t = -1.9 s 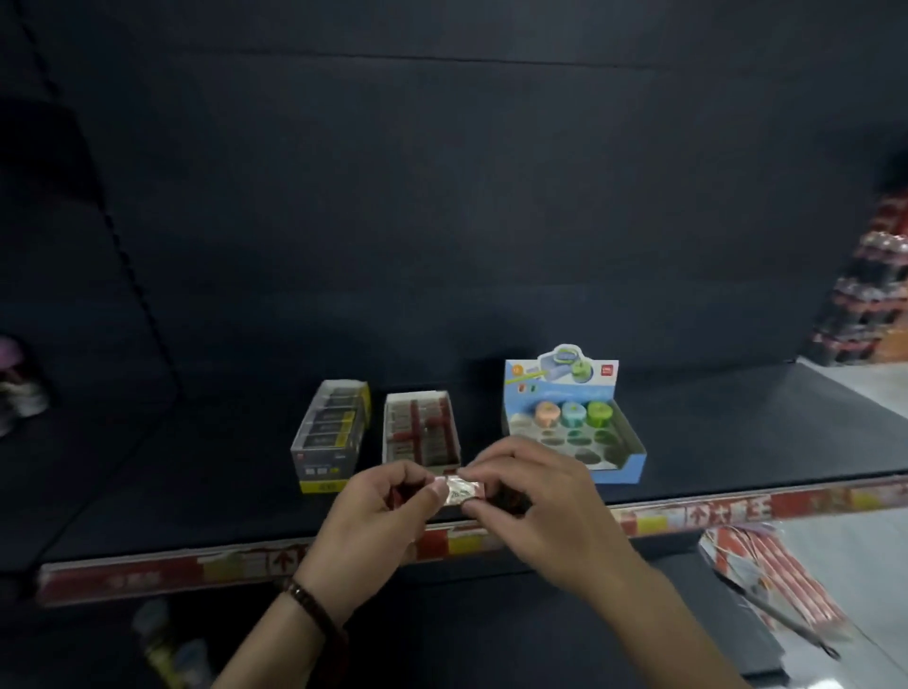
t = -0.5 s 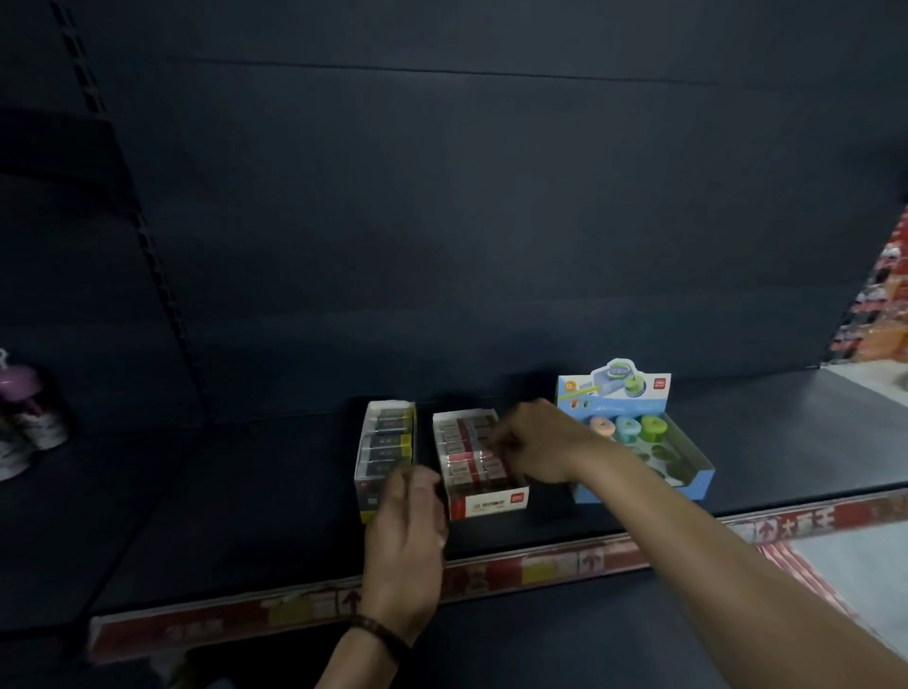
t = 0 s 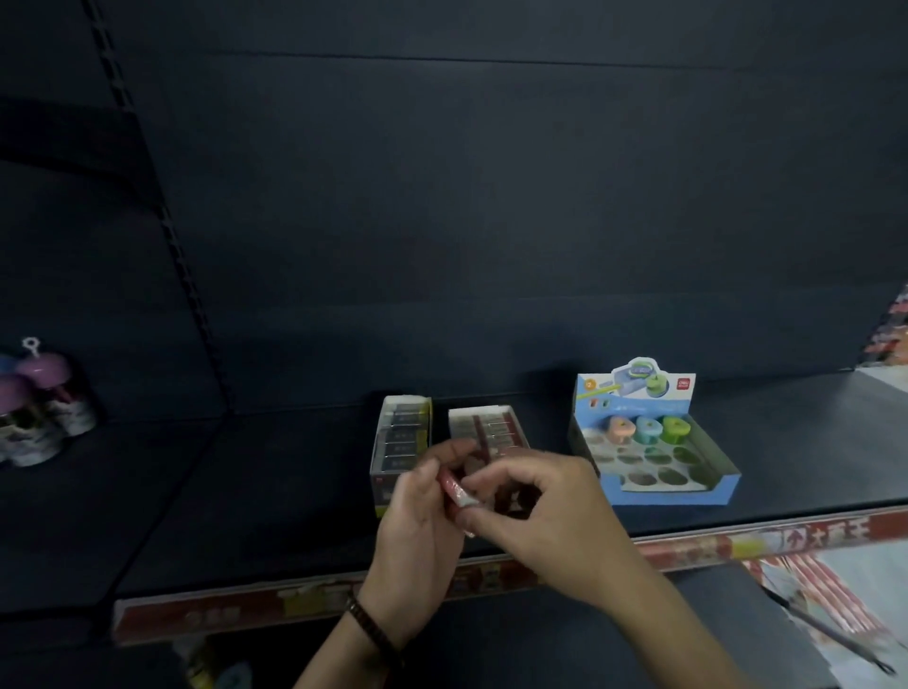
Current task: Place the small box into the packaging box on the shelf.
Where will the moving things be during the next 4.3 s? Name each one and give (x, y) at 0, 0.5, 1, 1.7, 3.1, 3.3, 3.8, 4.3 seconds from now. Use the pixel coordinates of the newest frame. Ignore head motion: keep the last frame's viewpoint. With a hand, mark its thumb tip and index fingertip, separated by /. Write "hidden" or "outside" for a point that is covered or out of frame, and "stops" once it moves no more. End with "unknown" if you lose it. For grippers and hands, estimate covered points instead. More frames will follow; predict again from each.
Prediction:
small red and white eraser box: (455, 490) (481, 464) (480, 448) (481, 452) hidden hidden hidden hidden
small red and white eraser box: hidden (446, 524) (448, 518) hidden (504, 450) (512, 452) (516, 430) (507, 454)
left hand: (433, 456)/(470, 446) (462, 453)/(476, 456) (474, 457)/(476, 448) (445, 458)/(458, 515) (479, 447)/(473, 429) (484, 442)/(489, 433) (493, 501)/(503, 477) (477, 500)/(499, 485)
right hand: (459, 507)/(466, 493) (493, 439)/(501, 450) (491, 472)/(490, 443) (496, 459)/(478, 447) (511, 462)/(512, 441) (517, 465)/(518, 441) (536, 438)/(529, 426) (520, 445)/(508, 447)

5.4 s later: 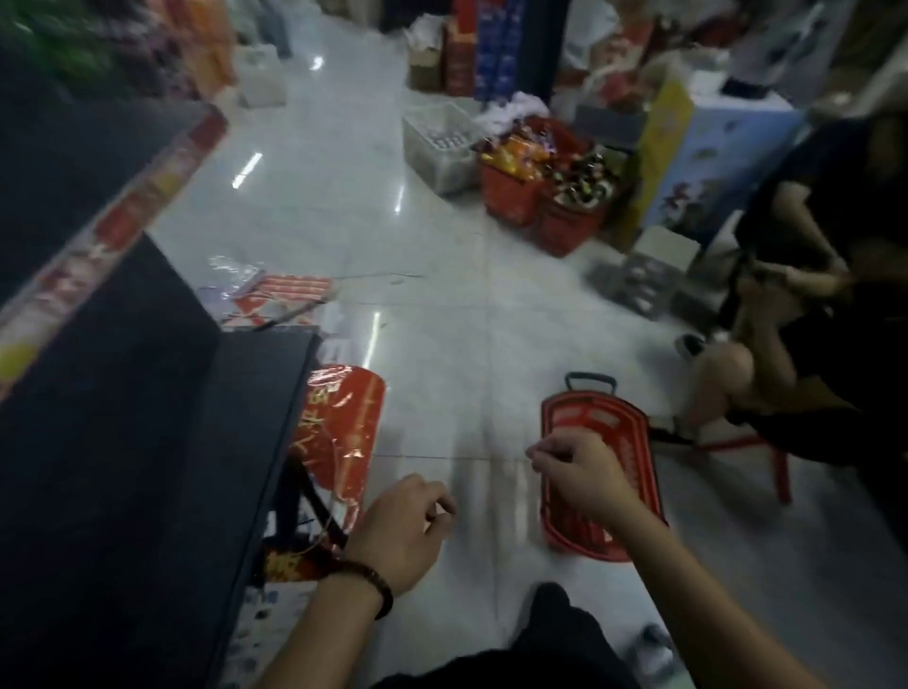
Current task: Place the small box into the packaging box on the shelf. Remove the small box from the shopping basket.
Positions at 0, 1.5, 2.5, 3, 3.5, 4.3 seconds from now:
small red and white eraser box: hidden hidden hidden hidden (440, 362) outside
left hand: (445, 506)/(456, 510) (563, 465)/(563, 435) (590, 376)/(600, 385) (590, 332)/(596, 341) (422, 369)/(439, 382) outside
right hand: (532, 458)/(528, 461) (553, 483)/(550, 466) (596, 393)/(589, 379) (616, 316)/(612, 307) (453, 343)/(436, 343) outside

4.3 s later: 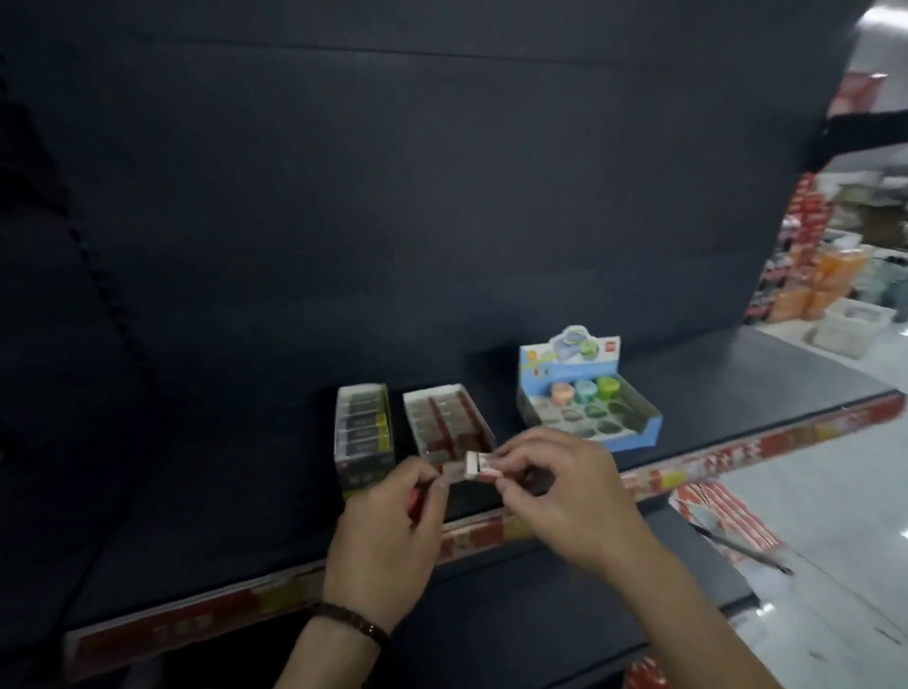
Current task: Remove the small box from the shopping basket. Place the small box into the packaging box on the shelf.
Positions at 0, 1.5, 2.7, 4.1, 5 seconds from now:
small red and white eraser box: hidden (412, 478) (467, 419) hidden hidden
small red and white eraser box: hidden hidden hidden (408, 483) (453, 447)
left hand: (444, 476)/(441, 499) (361, 433)/(415, 421) (434, 472)/(438, 456) (401, 492)/(420, 438) (461, 457)/(426, 434)
right hand: (502, 483)/(497, 476) (422, 478)/(417, 462) (488, 423)/(472, 417) (505, 413)/(469, 420) (476, 459)/(482, 465)

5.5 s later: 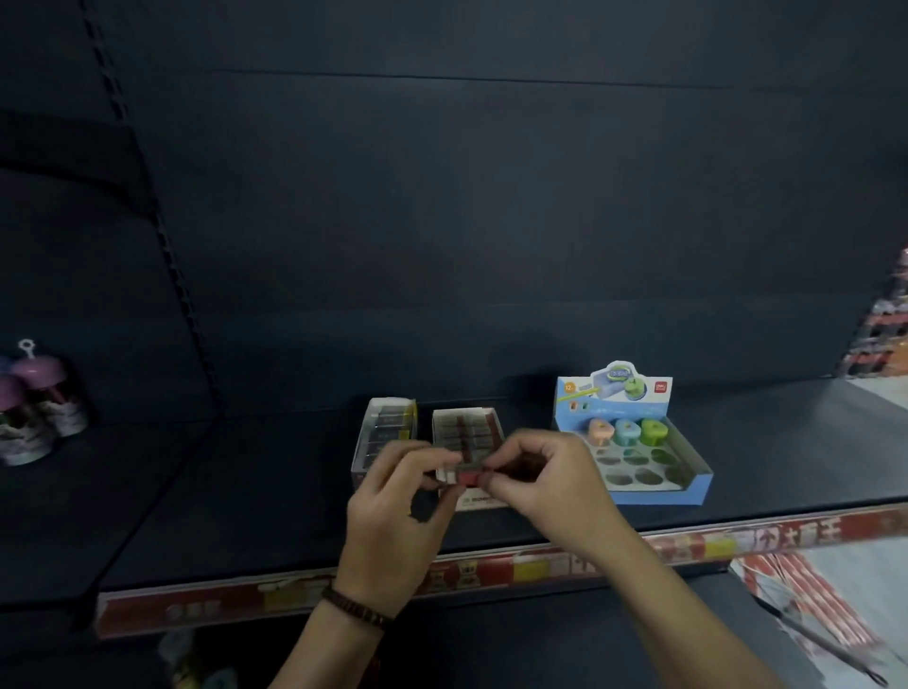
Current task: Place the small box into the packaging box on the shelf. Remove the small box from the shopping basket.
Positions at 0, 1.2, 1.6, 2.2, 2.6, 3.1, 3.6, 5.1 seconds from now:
small red and white eraser box: (463, 476) (482, 464) hidden hidden hidden hidden hidden hidden
left hand: (458, 491)/(452, 460) (434, 506)/(441, 492) outside outside outside outside outside unknown
right hand: (476, 474)/(487, 471) (494, 458)/(474, 459) outside unknown

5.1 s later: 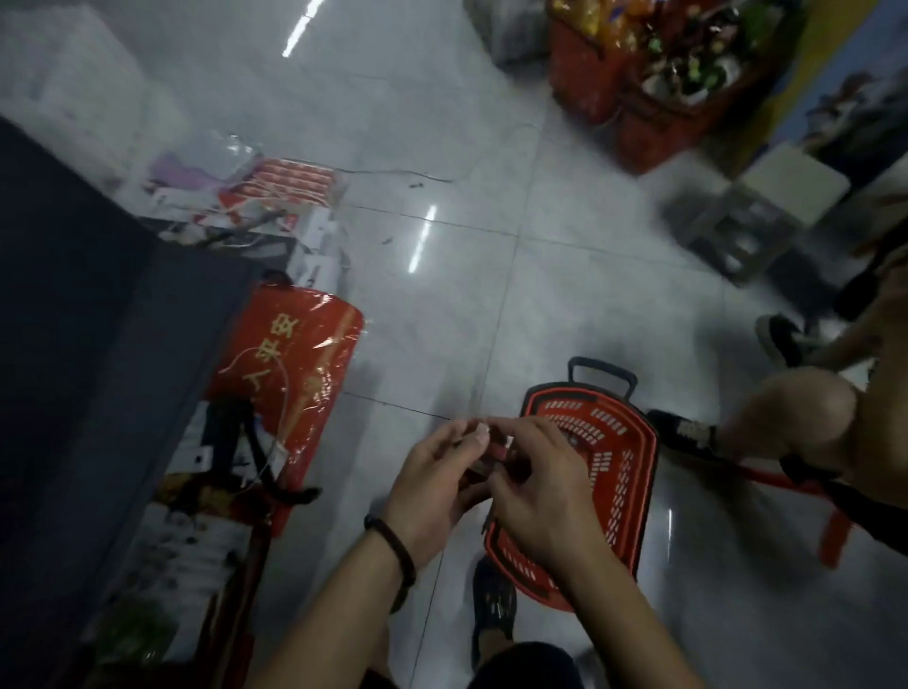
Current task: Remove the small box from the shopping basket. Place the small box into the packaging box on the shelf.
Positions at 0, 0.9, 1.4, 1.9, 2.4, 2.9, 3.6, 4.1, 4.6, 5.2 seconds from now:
small red and white eraser box: (497, 448) outside hidden hidden hidden hidden hidden hidden hidden hidden
left hand: (483, 438)/(498, 434) outside unknown

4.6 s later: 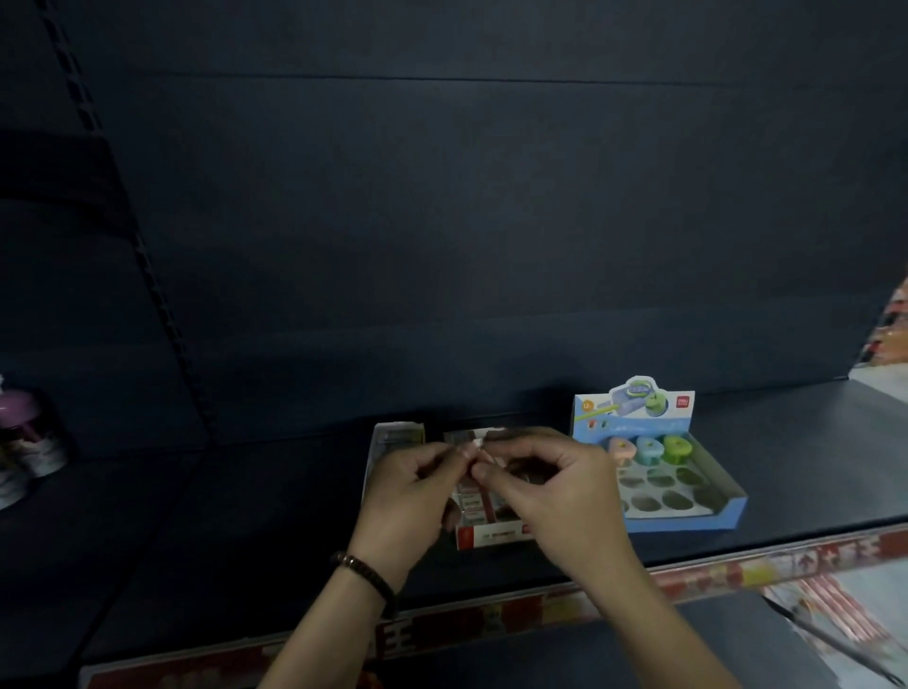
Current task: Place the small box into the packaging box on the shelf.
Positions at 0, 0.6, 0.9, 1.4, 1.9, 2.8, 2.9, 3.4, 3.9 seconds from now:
small red and white eraser box: (477, 448) (491, 422) (487, 443) (491, 446) hidden hidden hidden hidden hidden
small red and white eraser box: hidden hidden (480, 488) (484, 485) (478, 454) (478, 438) (477, 448) (465, 456) hidden
left hand: (470, 443)/(489, 458) (463, 492)/(483, 466) (474, 496)/(495, 473) (494, 490)/(501, 467) (473, 464)/(465, 414) (488, 519)/(497, 506) (487, 519)/(499, 507) (494, 521)/(498, 535) outside
right hand: (480, 468)/(485, 451) (505, 422)/(491, 421) (497, 439)/(485, 438) (504, 444)/(487, 446) (495, 456)/(486, 420) (493, 436)/(486, 430) (481, 443)/(475, 440) (470, 452)/(462, 453) (671, 597)/(657, 584)

